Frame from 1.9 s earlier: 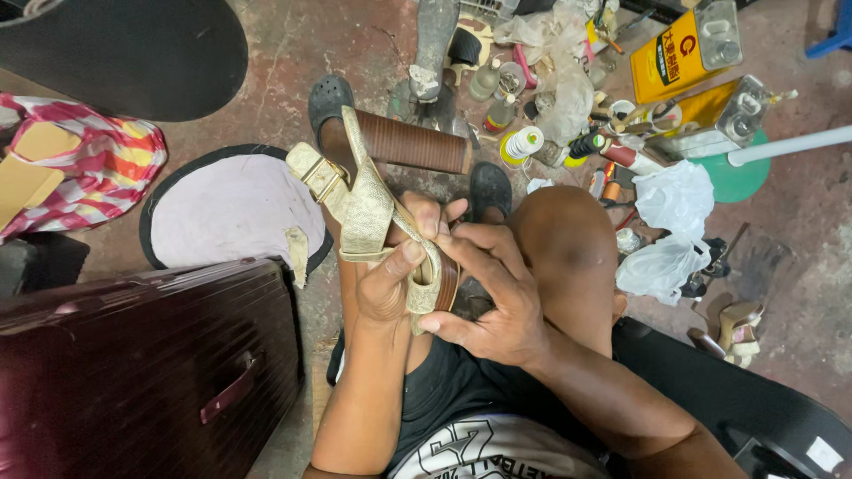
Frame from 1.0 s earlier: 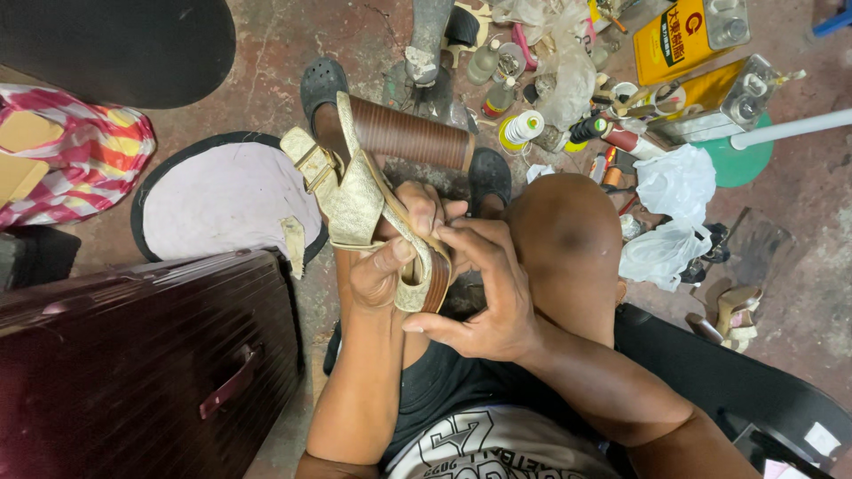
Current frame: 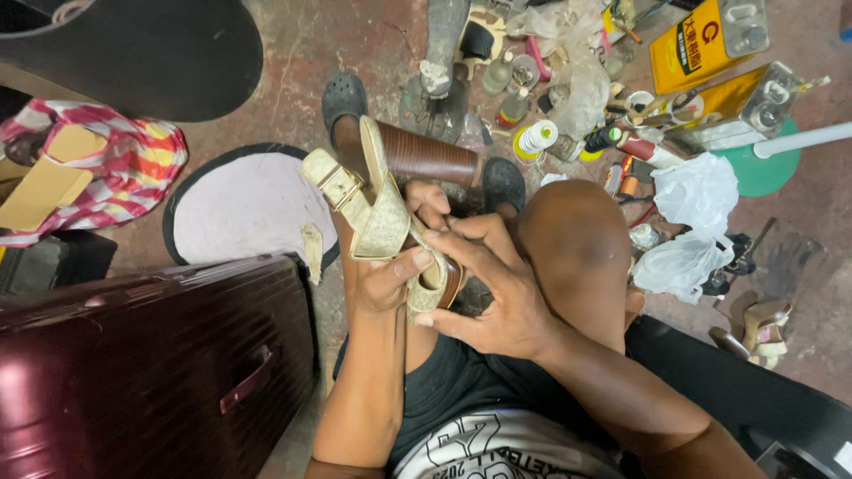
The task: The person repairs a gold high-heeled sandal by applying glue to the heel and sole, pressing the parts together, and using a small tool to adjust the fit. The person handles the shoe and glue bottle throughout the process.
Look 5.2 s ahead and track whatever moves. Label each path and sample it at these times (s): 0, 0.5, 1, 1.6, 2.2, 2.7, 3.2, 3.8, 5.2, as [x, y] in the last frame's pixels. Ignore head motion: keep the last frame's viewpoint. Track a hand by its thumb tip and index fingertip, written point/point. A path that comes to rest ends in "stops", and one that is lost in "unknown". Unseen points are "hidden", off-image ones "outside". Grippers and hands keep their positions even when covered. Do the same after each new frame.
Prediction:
gold high-heeled sandal: [399, 213] [402, 208] [420, 213] [421, 214] [450, 199] [446, 216] [446, 221] [456, 222] [399, 193]
left hand: [427, 252]/[413, 178] [397, 239]/[405, 166] [405, 233]/[430, 191] [410, 252]/[430, 168] [408, 222]/[385, 170] [416, 214]/[413, 216] [415, 221]/[413, 219] [431, 247]/[399, 205] [374, 227]/[418, 176]
right hand: [424, 314]/[435, 230] [438, 302]/[444, 220] [462, 256]/[444, 211] [452, 289]/[439, 224] [483, 284]/[487, 205] [503, 268]/[501, 190] [513, 259]/[496, 190] [511, 271]/[509, 194] [420, 274]/[440, 205]

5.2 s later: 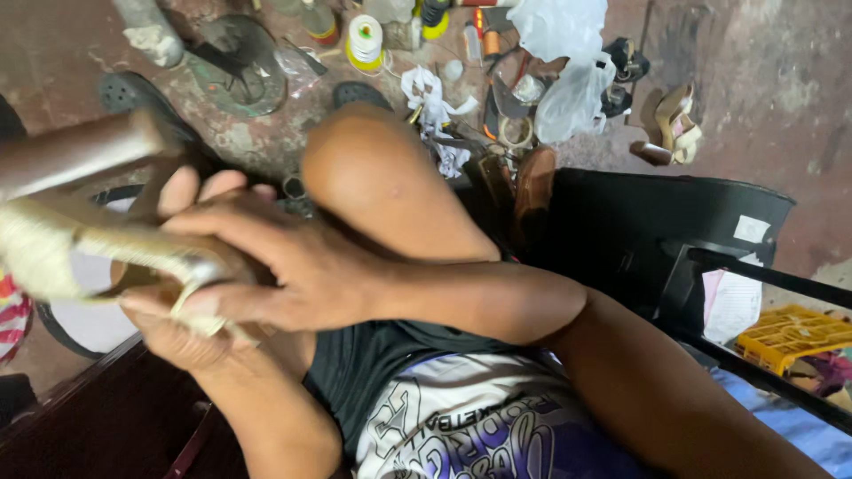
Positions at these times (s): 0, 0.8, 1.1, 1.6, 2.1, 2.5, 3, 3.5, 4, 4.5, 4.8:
gold high-heeled sandal: [100, 233] [34, 229] [82, 203] [120, 216] [138, 236] [144, 242] [167, 222] [173, 210] [172, 226] [141, 229] [161, 225]
small flat red tool: hidden [288, 121] [302, 152] [320, 192] [241, 241] outside [146, 284] [139, 268] [109, 260] [149, 289] [152, 275]
left hand: [95, 288]/[147, 187] [90, 270]/[125, 237] [146, 251]/[129, 190] [182, 256]/[183, 222] [199, 270]/[200, 226] [203, 266]/[194, 220] [222, 251]/[214, 207] [230, 244]/[227, 201] [225, 257]/[225, 213] [200, 259]/[201, 213] [221, 254]/[215, 212]
right hand: [191, 310]/[168, 219] [415, 31]/[415, 28] [377, 27]/[382, 26] [434, 82]/[440, 83] [499, 69]/[504, 69] [250, 231]/[243, 211] [255, 235]/[244, 219] [251, 228]/[235, 212] [233, 211]/[229, 196] [258, 245]/[234, 228] [242, 239]/[228, 224]

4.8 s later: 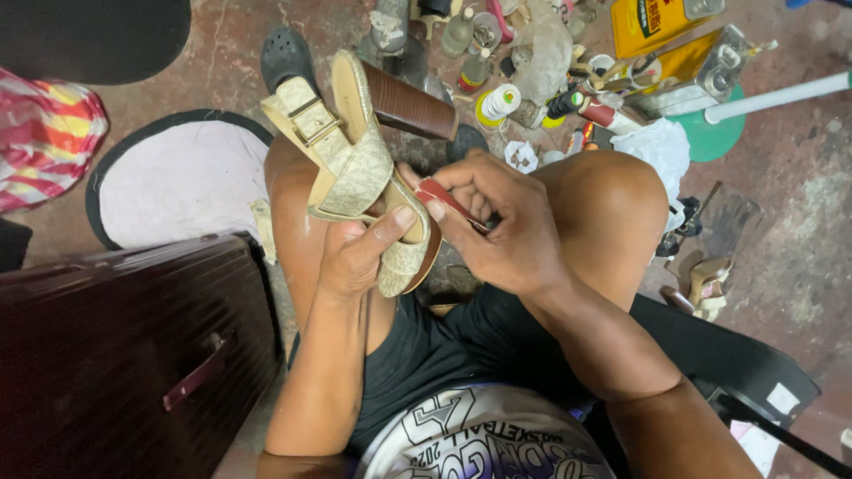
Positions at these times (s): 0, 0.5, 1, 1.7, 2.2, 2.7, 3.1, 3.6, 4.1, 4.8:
gold high-heeled sandal: [373, 170] [365, 174] [358, 171] [359, 173] [372, 174] [362, 184] [363, 181] [376, 180] [398, 215] [456, 224]
small flat red tool: [446, 204] [449, 211] [443, 208] [440, 212] [435, 191] [443, 204] [444, 200] [552, 141] [539, 183] [584, 183]
left hand: [406, 214]/[411, 180] [397, 214]/[399, 179] [391, 215]/[396, 180] [395, 214]/[396, 178] [405, 222]/[407, 184] [386, 234]/[400, 196] [394, 231]/[397, 188] [416, 219]/[402, 173] [409, 266]/[419, 211] [416, 215]/[417, 169]
right hand: [434, 210]/[435, 194] [433, 213]/[430, 194] [428, 210]/[429, 195] [426, 213]/[424, 192] [425, 197]/[428, 180] [425, 215]/[444, 167] [418, 212]/[440, 163] [509, 135]/[509, 120] [460, 210]/[466, 147] [489, 203]/[500, 175]

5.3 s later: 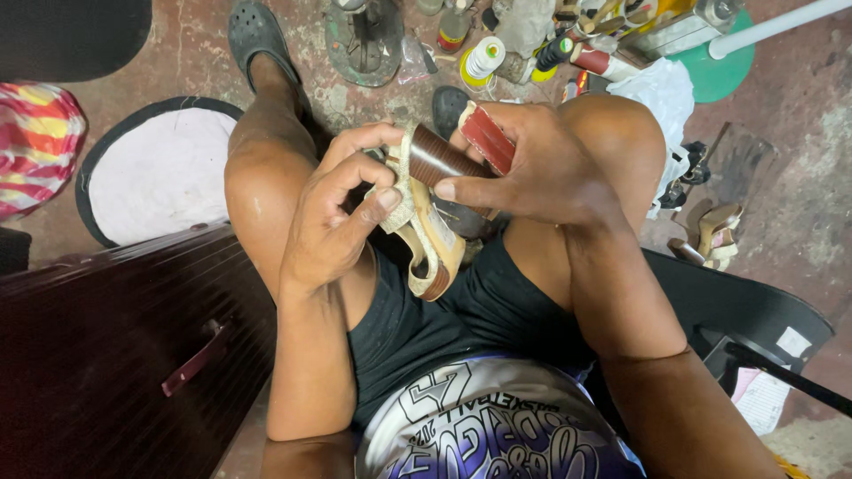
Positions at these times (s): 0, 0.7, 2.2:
gold high-heeled sandal: [426, 206] [412, 212] [590, 165]
left hand: [395, 195]/[388, 196] [378, 198]/[373, 203] [314, 157]/[302, 136]
right hand: [445, 198]/[462, 165] [434, 201]/[460, 164] [614, 192]/[596, 205]

